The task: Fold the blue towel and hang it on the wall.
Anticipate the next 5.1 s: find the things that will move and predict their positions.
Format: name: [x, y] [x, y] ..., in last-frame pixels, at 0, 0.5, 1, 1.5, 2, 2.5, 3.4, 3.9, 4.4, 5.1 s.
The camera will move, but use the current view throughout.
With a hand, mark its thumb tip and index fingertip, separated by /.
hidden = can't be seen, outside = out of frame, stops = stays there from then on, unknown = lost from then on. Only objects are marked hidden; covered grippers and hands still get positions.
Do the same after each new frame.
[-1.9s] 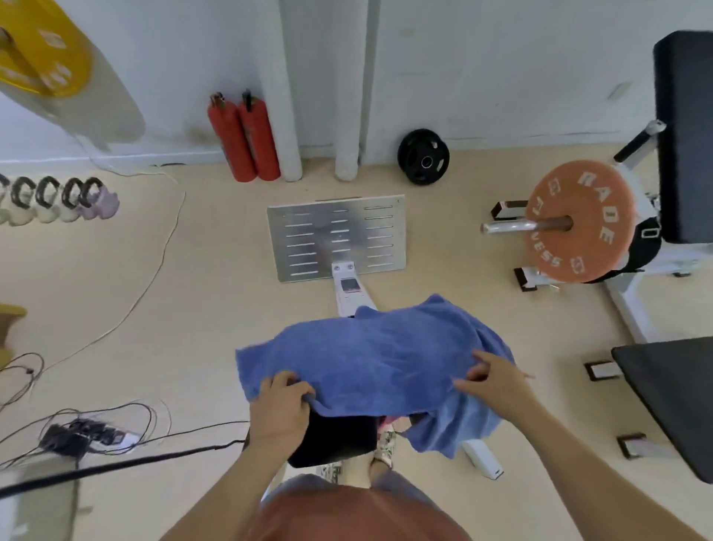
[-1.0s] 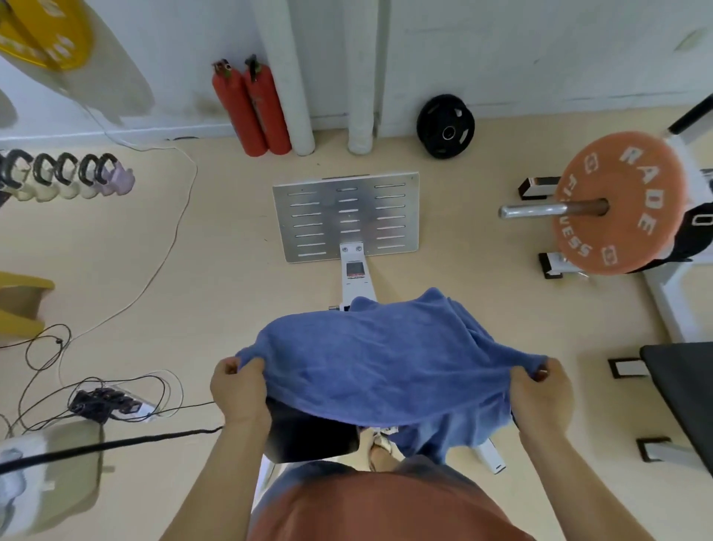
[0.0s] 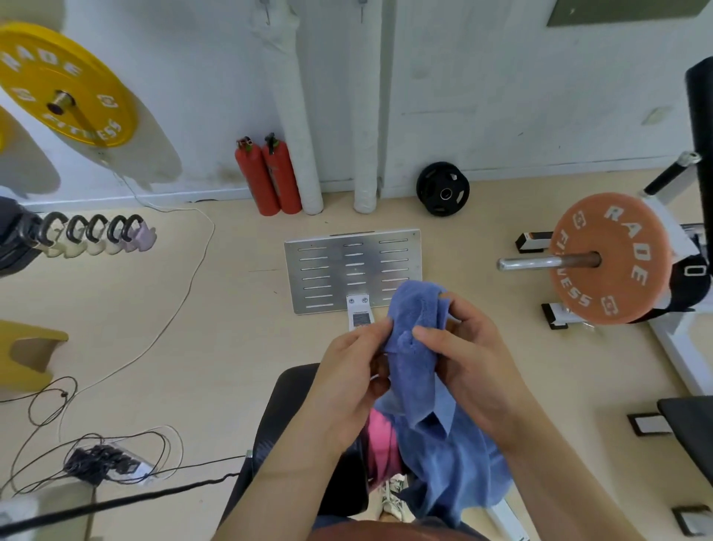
blue towel: [414, 351] [414, 362] [385, 389] [397, 377] [391, 391] [378, 333] [270, 405] [282, 309] [340, 411] [340, 432]
left hand: [394, 324]/[413, 336] [406, 341]/[405, 307] [389, 299]/[400, 299] [404, 308]/[416, 297] [404, 314]/[423, 282] [301, 248]/[310, 240] [123, 363]/[103, 360] [147, 261]/[139, 244] [248, 465]/[257, 465] [266, 474]/[253, 489]
right hand: [411, 331]/[409, 315] [439, 311]/[433, 311] [448, 295]/[448, 289] [410, 315]/[401, 305] [407, 323]/[391, 310] [463, 352]/[450, 359] [427, 358]/[429, 371] [469, 220]/[436, 209] [458, 450]/[436, 439] [426, 477]/[436, 477]

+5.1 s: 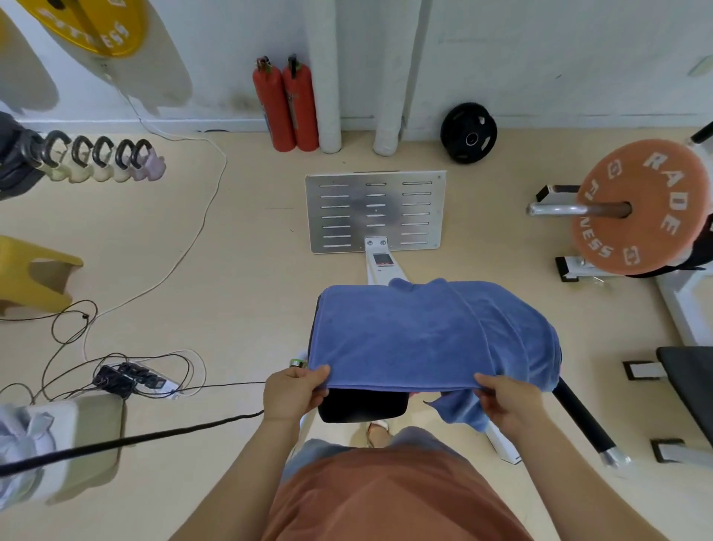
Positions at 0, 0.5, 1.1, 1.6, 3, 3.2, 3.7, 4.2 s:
blue towel: [396, 338] [401, 328] [403, 332] [409, 305] [378, 233] [382, 220] [375, 224] [284, 249]
left hand: [327, 370]/[317, 381] [330, 379]/[354, 357] [338, 385]/[357, 389] [364, 307]/[375, 309] [356, 170]/[355, 151] [342, 158]/[345, 137] [328, 142]/[368, 116] [281, 207]/[275, 136]
right hand: [474, 381]/[484, 381] [484, 340]/[485, 340] [472, 321]/[485, 348] [441, 271]/[438, 272] [437, 193]/[446, 201] [447, 187]/[445, 169] [447, 166]/[452, 159] [291, 175]/[285, 191]

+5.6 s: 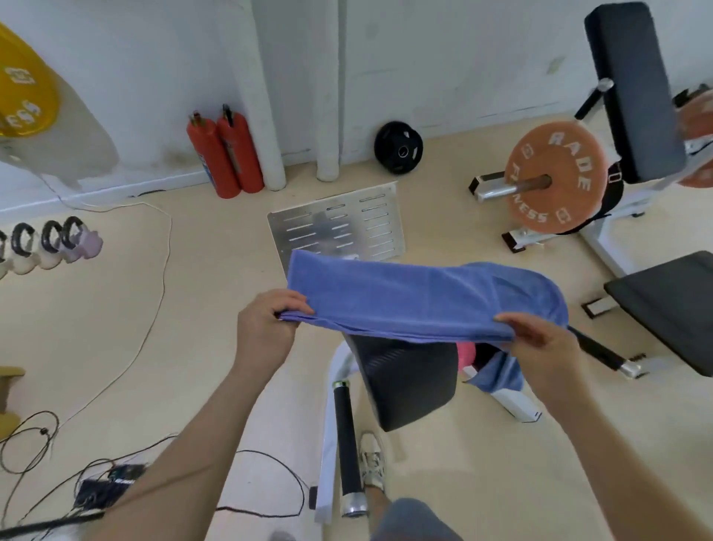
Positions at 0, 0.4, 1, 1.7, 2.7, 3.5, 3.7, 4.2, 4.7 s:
blue towel: [396, 301] [417, 340] [400, 341] [398, 341] [383, 342] [391, 340] [361, 340] outside hidden
left hand: [294, 322]/[310, 310] [330, 308]/[351, 300] [365, 306]/[367, 314] [346, 309]/[357, 298] [363, 305]/[358, 305] [362, 283]/[353, 290] [292, 273]/[289, 287] outside unknown
right hand: [507, 341]/[491, 327] [476, 399]/[477, 395] [427, 354]/[419, 344] [387, 302]/[381, 296] [398, 311]/[406, 298] [442, 386]/[434, 377] [449, 351]/[445, 338] outside unknown

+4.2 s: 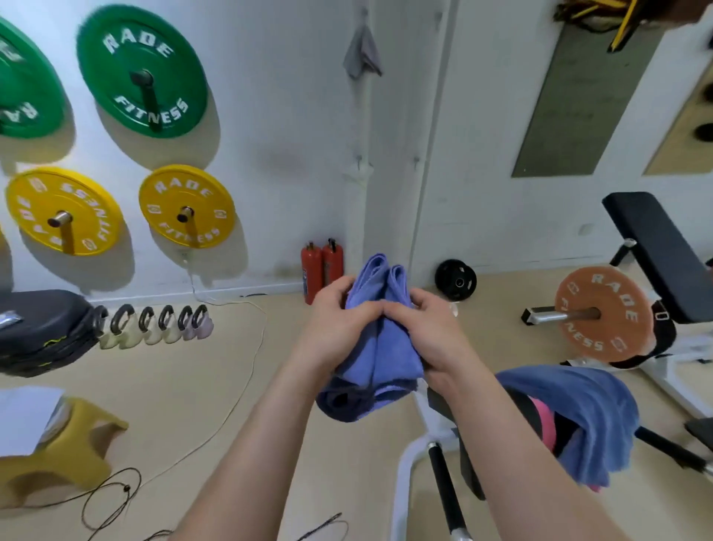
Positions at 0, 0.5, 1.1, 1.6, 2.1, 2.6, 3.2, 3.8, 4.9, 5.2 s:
blue towel: [373, 346] [347, 239] [372, 188] [354, 170] [327, 118] [348, 79] outside outside outside outside
left hand: [381, 304]/[384, 289] [345, 254]/[344, 189] [352, 158]/[346, 156] [338, 128]/[337, 141] [313, 102]/[321, 92] [349, 44]/[350, 47] outside outside outside outside
right hand: [380, 307]/[377, 301] [339, 230]/[323, 238] [388, 165]/[381, 150] [371, 146]/[367, 142] [320, 81]/[314, 76] [351, 46]/[348, 50] outside outside outside outside

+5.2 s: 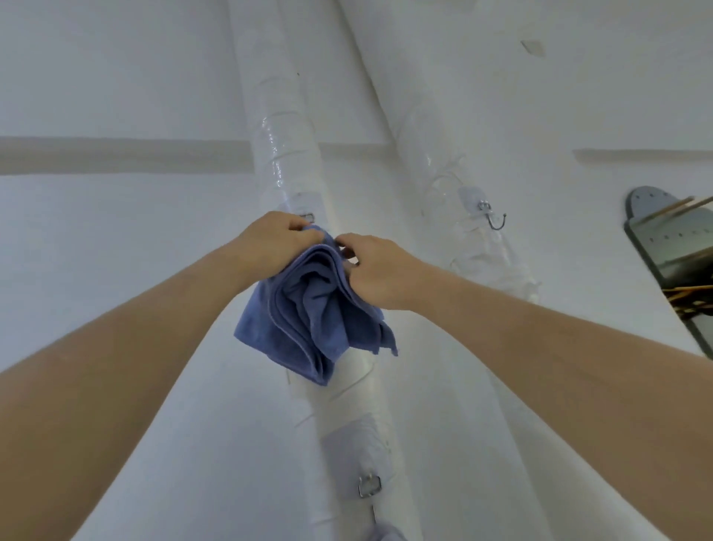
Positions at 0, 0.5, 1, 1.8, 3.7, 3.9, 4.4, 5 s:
blue towel: [312, 310] [316, 290] [316, 290] hidden hidden hidden hidden hidden
left hand: [323, 234]/[324, 245] [349, 330]/[357, 342] unknown
right hand: [338, 259]/[336, 257] [358, 361]/[345, 366] unknown

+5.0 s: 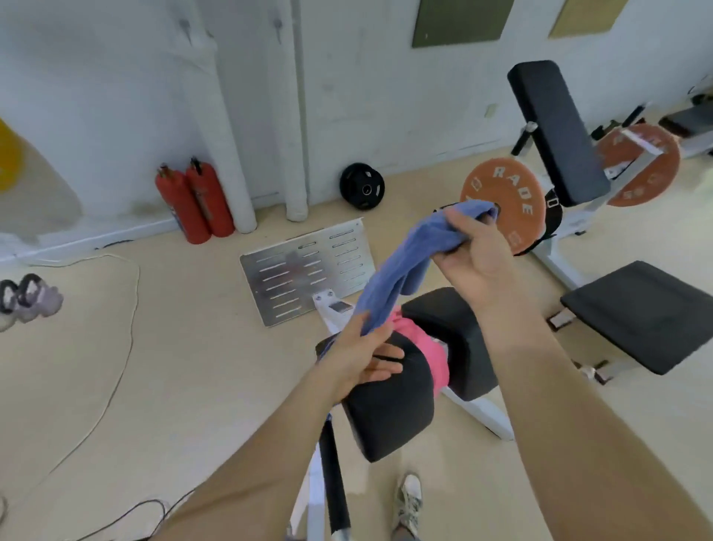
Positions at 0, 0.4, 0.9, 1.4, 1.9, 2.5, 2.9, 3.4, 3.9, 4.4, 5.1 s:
blue towel: [407, 262] [455, 295] [470, 226] [437, 300] [422, 237] [412, 197] [438, 167] [429, 180] [440, 169] [436, 165] [433, 157]
left hand: [390, 325]/[381, 318] [392, 300]/[398, 308] [362, 207]/[332, 207] [332, 355]/[319, 344] [421, 265]/[394, 223] [395, 199]/[400, 196] [407, 181]/[404, 189] [401, 182]/[411, 196] [412, 171]/[425, 161] [404, 164]/[409, 153] [407, 155]/[417, 140]
right hand: [445, 213]/[455, 204] [518, 245]/[519, 236] [517, 190]/[521, 178] [495, 296]/[489, 290] [395, 248]/[398, 260] [419, 225]/[415, 224] [426, 197]/[415, 195] [418, 191]/[411, 193] [418, 172]/[416, 165] [412, 175]/[410, 161] [417, 156]/[408, 164]

